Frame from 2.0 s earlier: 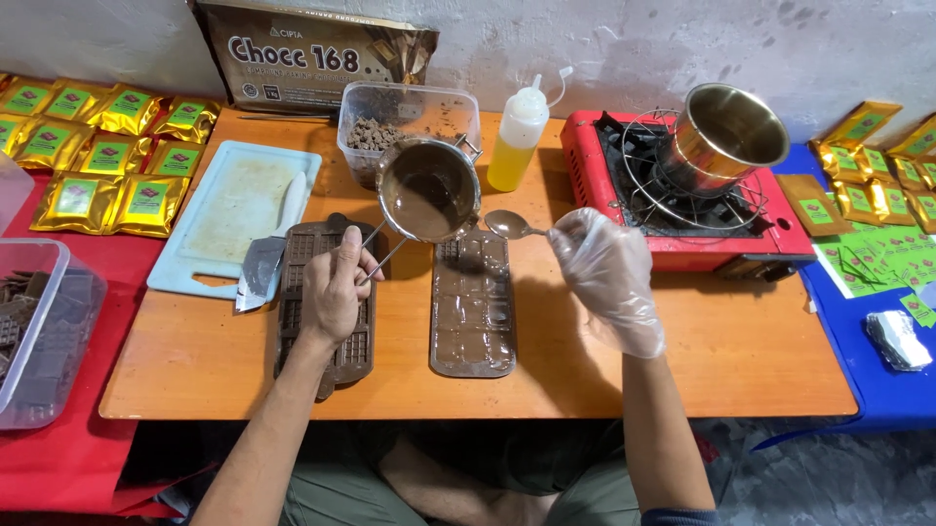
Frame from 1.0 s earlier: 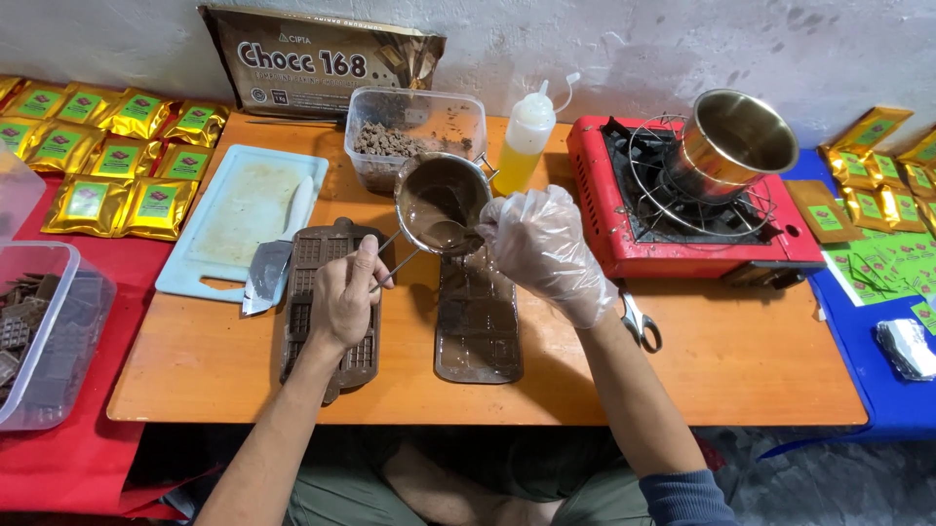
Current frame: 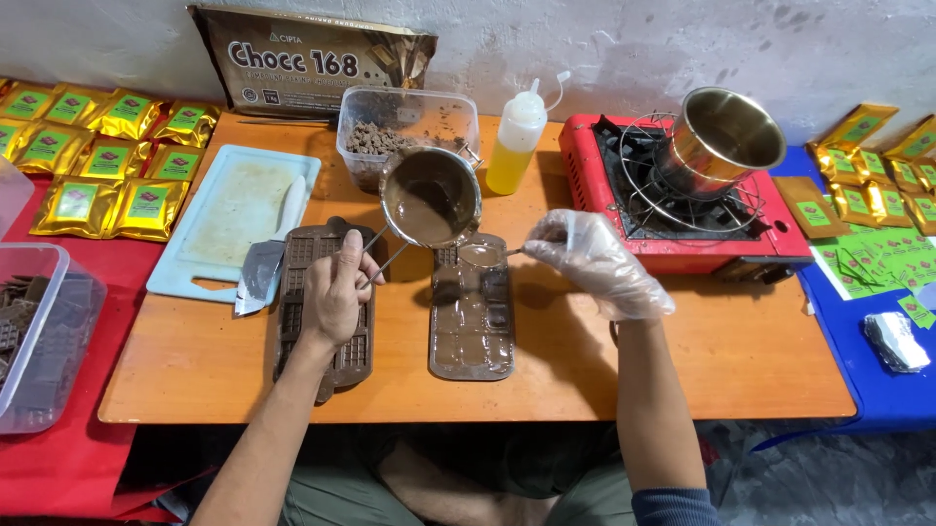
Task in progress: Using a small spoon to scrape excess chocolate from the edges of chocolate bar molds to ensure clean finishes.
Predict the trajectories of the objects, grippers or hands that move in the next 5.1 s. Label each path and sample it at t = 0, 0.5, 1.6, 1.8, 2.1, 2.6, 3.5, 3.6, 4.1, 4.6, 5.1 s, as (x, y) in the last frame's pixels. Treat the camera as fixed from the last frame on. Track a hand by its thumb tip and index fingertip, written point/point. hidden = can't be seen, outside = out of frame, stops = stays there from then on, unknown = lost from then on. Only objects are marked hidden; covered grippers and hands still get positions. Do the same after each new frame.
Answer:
chocolate-coated metal spoon: (488, 254) (488, 254) (488, 249) (488, 248) (488, 246) (488, 243) (489, 236) stops
right hand: (522, 249)/(525, 241) (519, 255)/(529, 251) (514, 245)/(529, 251) (514, 243)/(530, 249) (516, 245)/(531, 248) (516, 245)/(529, 244) (518, 232)/(532, 240) stops

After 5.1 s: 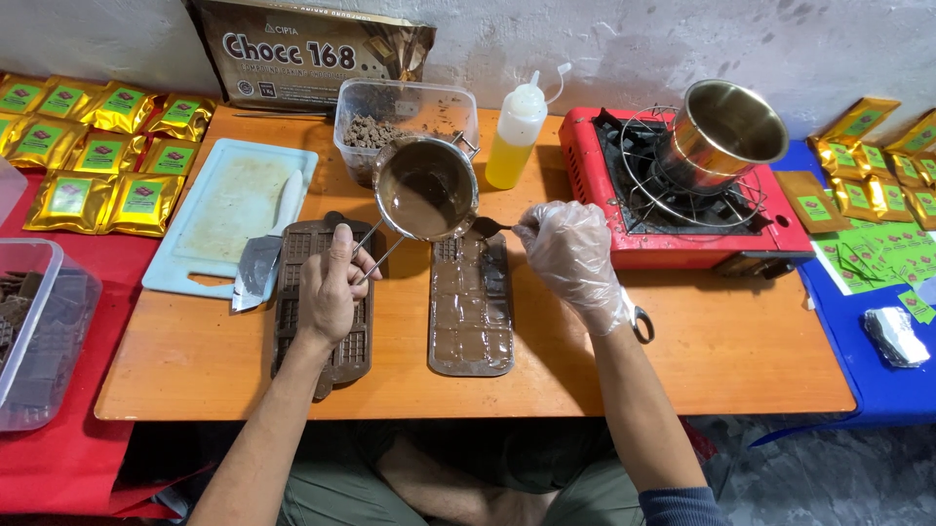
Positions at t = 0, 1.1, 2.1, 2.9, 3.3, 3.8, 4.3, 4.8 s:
chocolate-coated metal spoon: (493, 226) (484, 240) (495, 236) (494, 241) (488, 248) (502, 230) (511, 214) (458, 218)
right hand: (522, 224)/(533, 236) (518, 232)/(529, 241) (529, 231)/(537, 238) (525, 244)/(536, 250) (519, 249)/(528, 255) (534, 238)/(542, 240) (542, 225)/(549, 218) (504, 216)/(507, 220)

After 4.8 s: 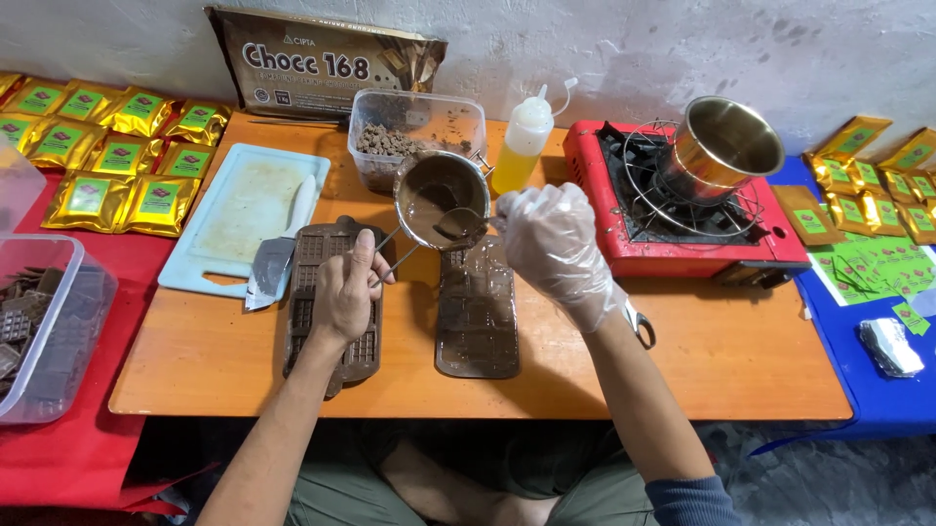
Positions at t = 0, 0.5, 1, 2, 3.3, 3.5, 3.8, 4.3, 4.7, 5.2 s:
chocolate-coated metal spoon: (468, 222) (459, 234) (465, 244) (477, 259) (508, 309) stops
left hand: (371, 235)/(395, 285) (373, 235)/(397, 286) (367, 233)/(394, 285) (353, 229)/(389, 279) stops
right hand: (513, 221)/(515, 225) (483, 223)/(490, 230) (494, 244)/(502, 234) (508, 257)/(516, 254) (543, 309)/(547, 304) stops

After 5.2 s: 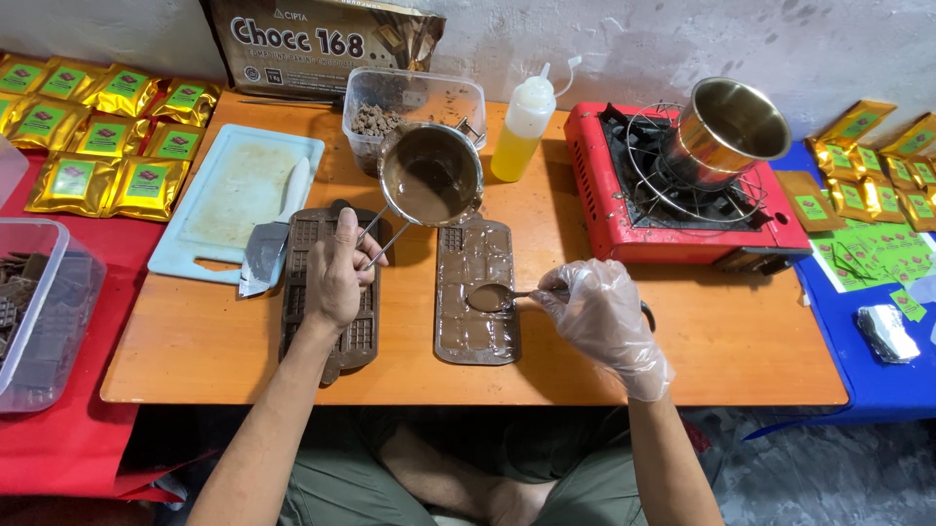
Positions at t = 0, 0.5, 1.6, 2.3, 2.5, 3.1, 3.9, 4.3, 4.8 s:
chocolate-coated metal spoon: (500, 297) (501, 292) (501, 272) (504, 271) (503, 275) (469, 195) (475, 216) (496, 226) (489, 239)
right hand: (539, 293)/(542, 290) (538, 291)/(542, 287) (535, 275)/(539, 270) (544, 275)/(549, 268) (543, 279)/(546, 270) (510, 196)/(519, 209) (524, 210)/(528, 227) (536, 227)/(544, 235) (525, 240)/(534, 247)

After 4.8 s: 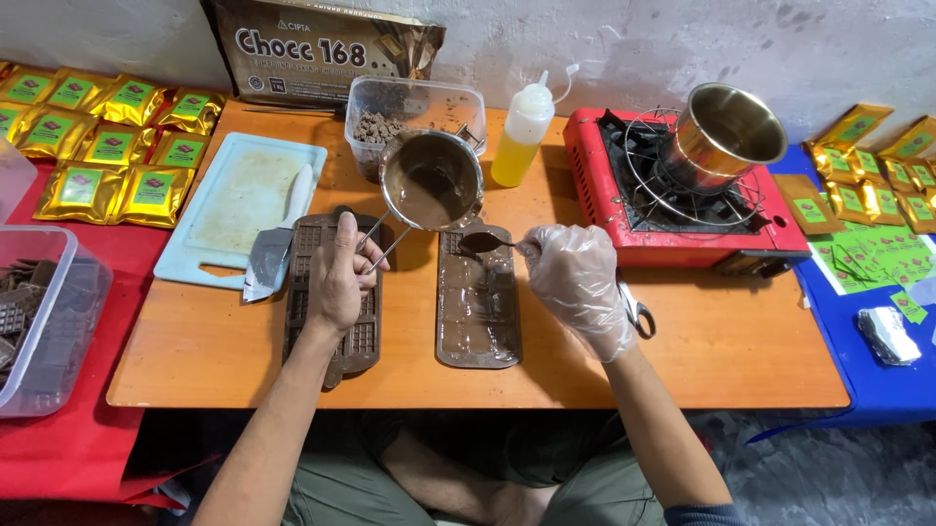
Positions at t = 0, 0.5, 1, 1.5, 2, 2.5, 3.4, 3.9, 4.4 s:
chocolate-coated metal spoon: (490, 243) (486, 248) (486, 254) (487, 260) (488, 266) (488, 271) (489, 281) (489, 291) (490, 299)
right hand: (526, 244)/(534, 250) (537, 244)/(543, 261) (537, 251)/(546, 263) (540, 257)/(547, 268) (537, 264)/(547, 275) (538, 268)/(546, 278) (543, 276)/(544, 285) (539, 286)/(547, 297) (538, 296)/(547, 306)

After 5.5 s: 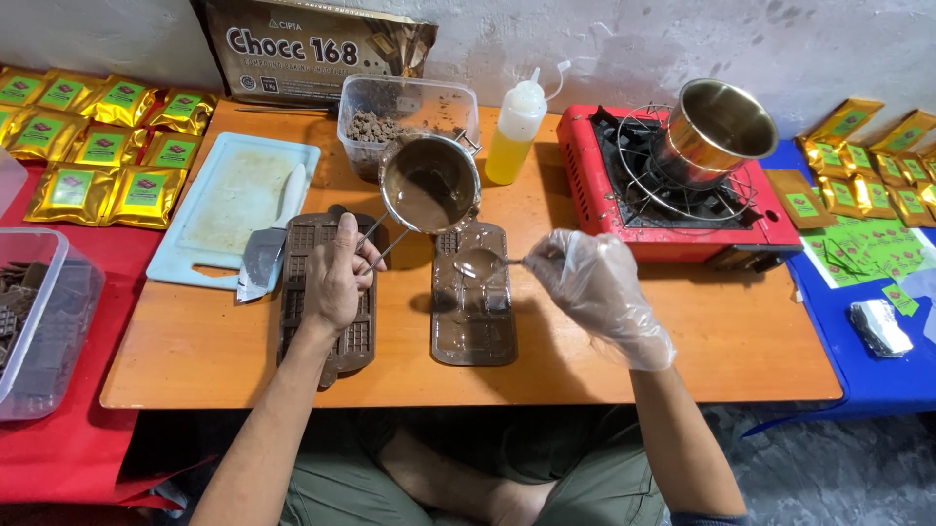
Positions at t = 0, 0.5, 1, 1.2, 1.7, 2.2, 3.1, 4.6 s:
chocolate-coated metal spoon: (486, 263) (468, 200) (477, 223) (489, 228) (495, 296) (486, 351) (481, 324) (476, 293)
right hand: (521, 264)/(529, 263) (521, 203)/(527, 218) (533, 222)/(538, 244) (551, 223)/(556, 250) (536, 293)/(544, 291) (531, 344)/(540, 348) (531, 324)/(538, 326) (512, 296)/(525, 292)

